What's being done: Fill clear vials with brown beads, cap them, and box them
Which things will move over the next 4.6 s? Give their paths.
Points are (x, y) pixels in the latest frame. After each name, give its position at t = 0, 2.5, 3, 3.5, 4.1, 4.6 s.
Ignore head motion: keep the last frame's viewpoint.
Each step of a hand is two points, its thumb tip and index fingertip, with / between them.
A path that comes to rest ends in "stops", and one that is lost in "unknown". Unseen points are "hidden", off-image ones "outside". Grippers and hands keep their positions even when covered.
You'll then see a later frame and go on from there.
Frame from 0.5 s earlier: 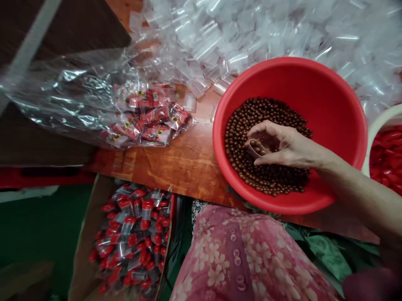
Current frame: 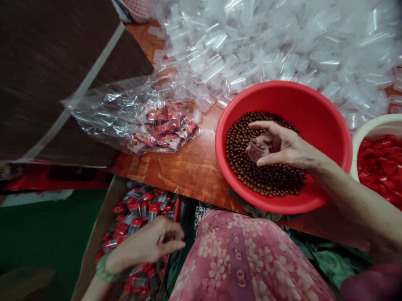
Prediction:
clear plastic vial: (256, 150) (254, 143) (252, 144) (251, 148) (243, 144) (244, 144)
left hand: (190, 233)/(185, 234) (262, 160)/(261, 133) (260, 157)/(258, 136) (263, 159)/(259, 145) (262, 154)/(252, 141) (261, 152)/(251, 139)

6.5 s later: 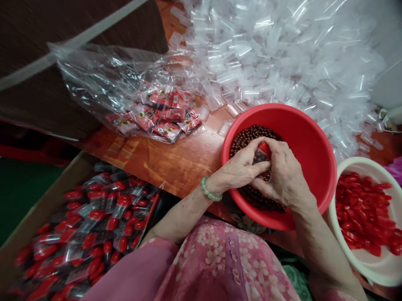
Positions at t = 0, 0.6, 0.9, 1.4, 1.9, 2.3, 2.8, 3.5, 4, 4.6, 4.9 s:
clear plastic vial: (261, 158) (261, 160) (264, 160) (263, 163) (263, 162) (262, 158) (260, 161) (263, 156) (271, 158) (211, 161) hidden
red plastic cap: (264, 147) (265, 151) (270, 153) (267, 154) (266, 154) (264, 151) (263, 153) (268, 146) (272, 148) (213, 148) hidden
left hand: (273, 164)/(275, 145) (272, 167)/(278, 147) (274, 168)/(273, 137) (269, 173)/(270, 142) unknown
right hand: (251, 172)/(259, 140) (252, 173)/(258, 143) (269, 158)/(265, 144) (267, 158)/(263, 150) (256, 173)/(259, 145) (253, 171)/(261, 141) (250, 171)/(258, 144) (253, 165)/(266, 137) (259, 167)/(270, 140) (256, 175)/(271, 136) (260, 166)/(258, 154)

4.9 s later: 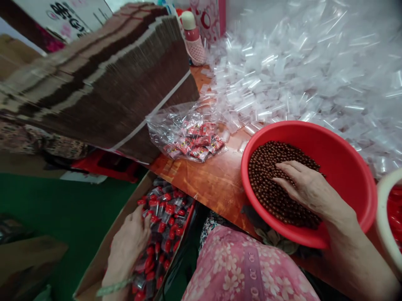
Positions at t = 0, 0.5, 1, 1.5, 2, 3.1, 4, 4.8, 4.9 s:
clear plastic vial: hidden hidden (239, 140) (272, 169) (278, 170) (267, 170) (284, 169) (284, 165) (283, 165)
left hand: (153, 207)/(149, 202) (229, 135)/(228, 132) (245, 147)/(240, 129) (269, 180)/(268, 152) (274, 180)/(273, 156) (256, 159)/(262, 144) (283, 175)/(285, 161) (292, 173)/(283, 168) (293, 174)/(282, 168)
right hand: (276, 177)/(274, 167) (278, 176)/(279, 174) (276, 175)/(275, 171) (273, 181)/(268, 161) (279, 177)/(274, 165) (264, 178)/(265, 172) (281, 182)/(277, 159) (286, 177)/(295, 164) (287, 177)/(300, 166)

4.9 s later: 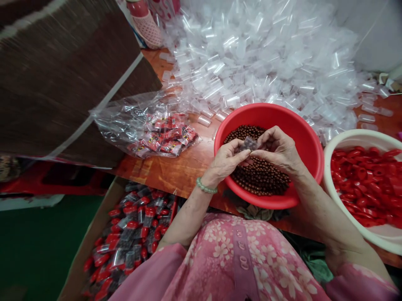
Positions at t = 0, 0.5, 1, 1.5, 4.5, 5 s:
clear plastic vial: (249, 145) (251, 147) (251, 148) (251, 148) (253, 155) (253, 155)
left hand: (256, 151)/(250, 149) (257, 155)/(251, 150) (259, 156)/(252, 153) (258, 156)/(252, 153) (256, 171)/(261, 147) (256, 170)/(260, 147)
right hand: (251, 155)/(263, 144) (251, 156)/(252, 140) (248, 157)/(255, 147) (248, 159)/(257, 149) (321, 177)/(322, 179) unknown

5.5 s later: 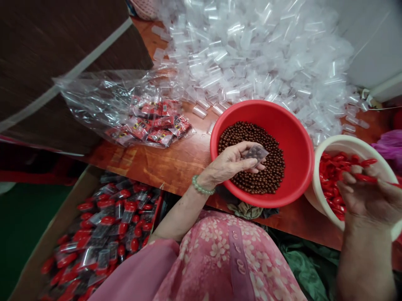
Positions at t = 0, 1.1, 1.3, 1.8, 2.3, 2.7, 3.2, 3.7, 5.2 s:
clear plastic vial: (255, 154) (255, 157) (255, 157) (253, 158) (253, 156) (250, 153) (247, 151) stops
red plastic cap: (366, 177) (292, 156) (292, 154) (268, 159) (277, 152) (262, 149) (256, 146) (252, 148) (246, 142)
left hand: (260, 162)/(263, 150) (265, 160)/(261, 161) (264, 160)/(261, 160) (261, 161)/(257, 161) (258, 159)/(258, 157) (257, 158)/(256, 154) (254, 154)/(256, 153) (253, 154)/(257, 153) (251, 149)/(253, 148)
right hand: (366, 176)/(357, 176) (270, 169)/(270, 169) (269, 168)/(267, 161) (263, 169)/(264, 164) (267, 165)/(275, 162) (261, 160)/(263, 158) (260, 156)/(256, 146) (262, 160)/(256, 158) (242, 161)/(245, 134)

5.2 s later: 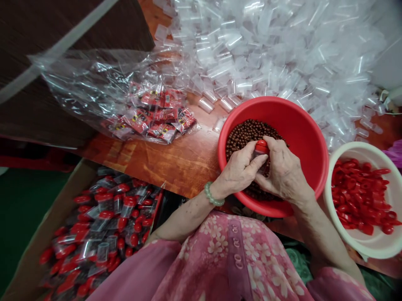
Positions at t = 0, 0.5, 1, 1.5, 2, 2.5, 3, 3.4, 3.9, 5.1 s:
clear plastic vial: (259, 156) (260, 159) (271, 159) (130, 200) hidden hidden hidden hidden hidden hidden
red plastic cap: (261, 146) (262, 150) (269, 148) (129, 189) hidden hidden hidden hidden hidden hidden
clear plastic vial: (219, 125) (219, 125) (219, 125) (219, 125) (219, 125) (221, 130) (223, 136) (225, 143) (268, 162) (246, 160)
left hand: (266, 156)/(268, 154) (266, 158)/(269, 144) (270, 155)/(277, 140) (136, 198)/(135, 178) (193, 137)/(198, 130) (225, 131)/(230, 125) unknown
right hand: (254, 166)/(261, 138) (252, 166)/(260, 148) (255, 165)/(269, 141) (244, 178)/(245, 158) (252, 167)/(254, 162) (252, 168)/(255, 166) (252, 168)/(253, 166) (251, 165)/(242, 148) (271, 167)/(268, 159) (244, 166)/(243, 164)

